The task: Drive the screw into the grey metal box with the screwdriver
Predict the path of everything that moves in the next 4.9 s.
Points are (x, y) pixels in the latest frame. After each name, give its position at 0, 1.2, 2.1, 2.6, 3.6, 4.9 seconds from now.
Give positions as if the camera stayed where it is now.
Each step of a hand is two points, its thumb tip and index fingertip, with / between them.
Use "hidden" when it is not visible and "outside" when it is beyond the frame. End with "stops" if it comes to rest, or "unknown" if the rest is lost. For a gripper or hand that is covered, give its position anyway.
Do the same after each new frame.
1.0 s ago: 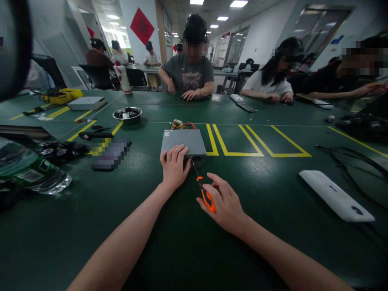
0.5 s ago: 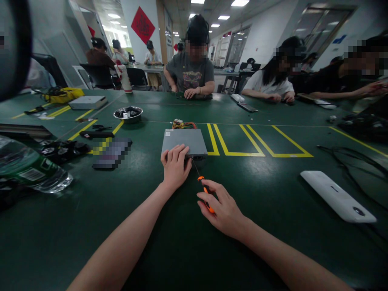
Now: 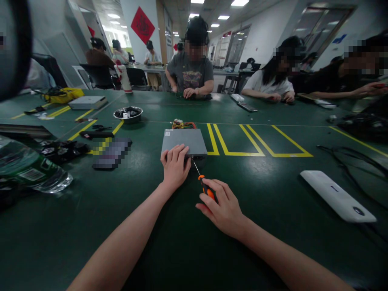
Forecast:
orange and black screwdriver: (204, 184) (194, 184) (199, 182) (199, 183) (198, 183) (210, 184)
right hand: (201, 202)/(201, 196) (196, 206)/(191, 202) (201, 201)/(196, 197) (197, 202)/(194, 196) (197, 204)/(195, 198) (208, 202)/(206, 203)

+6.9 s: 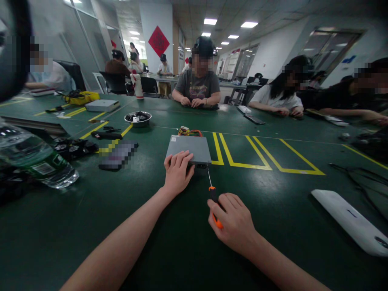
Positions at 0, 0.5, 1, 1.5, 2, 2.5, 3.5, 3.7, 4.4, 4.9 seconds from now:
orange and black screwdriver: (213, 194) (214, 194) (214, 195) (211, 196) (213, 196) (214, 195) (212, 195) (215, 197) (205, 195) (205, 194)
right hand: (212, 210)/(207, 202) (212, 210)/(209, 202) (206, 214)/(208, 198) (204, 216)/(205, 203) (205, 216)/(207, 202) (209, 213)/(208, 202) (207, 212)/(206, 206) (211, 212)/(210, 208) (204, 211)/(202, 206) (204, 208)/(202, 199)

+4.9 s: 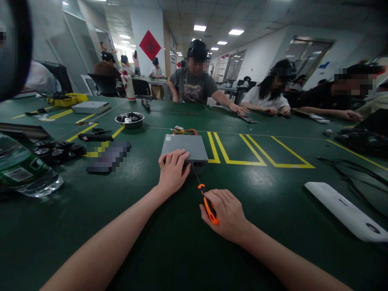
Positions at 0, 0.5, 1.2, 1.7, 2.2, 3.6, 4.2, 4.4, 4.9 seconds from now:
right hand: (203, 206)/(201, 198) (196, 214)/(199, 200) (201, 209)/(201, 196) (200, 211)/(200, 197) (199, 213)/(199, 200) (204, 211)/(198, 204) (201, 213)/(199, 201) (202, 210)/(199, 198) (205, 207)/(200, 200)

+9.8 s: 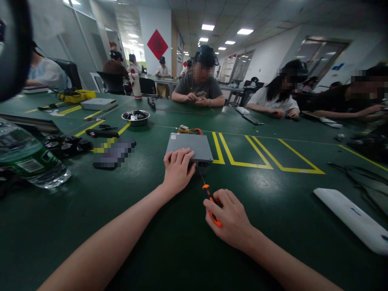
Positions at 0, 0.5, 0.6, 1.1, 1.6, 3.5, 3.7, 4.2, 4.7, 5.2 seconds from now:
orange and black screwdriver: (208, 192) (221, 194) (221, 193) (222, 190) (220, 192) stops
right hand: (210, 208)/(204, 202) (221, 209)/(217, 207) (222, 208)/(217, 206) (219, 203)/(219, 195) (218, 210)/(216, 202) (219, 206)/(214, 203) (215, 211)/(215, 202) (214, 212)/(214, 205) (216, 209)/(213, 205) (217, 208)/(212, 202)

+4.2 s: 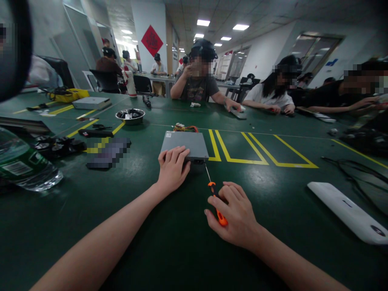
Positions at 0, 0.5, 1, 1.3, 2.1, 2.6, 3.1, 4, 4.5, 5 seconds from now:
right hand: (209, 209)/(209, 203) (211, 206)/(208, 203) (212, 205)/(208, 200) (210, 205)/(208, 194) (210, 207)/(208, 203) (212, 206)/(207, 201) (212, 205)/(207, 200) (207, 209)/(207, 194) (208, 210)/(206, 198) (212, 206)/(208, 203)

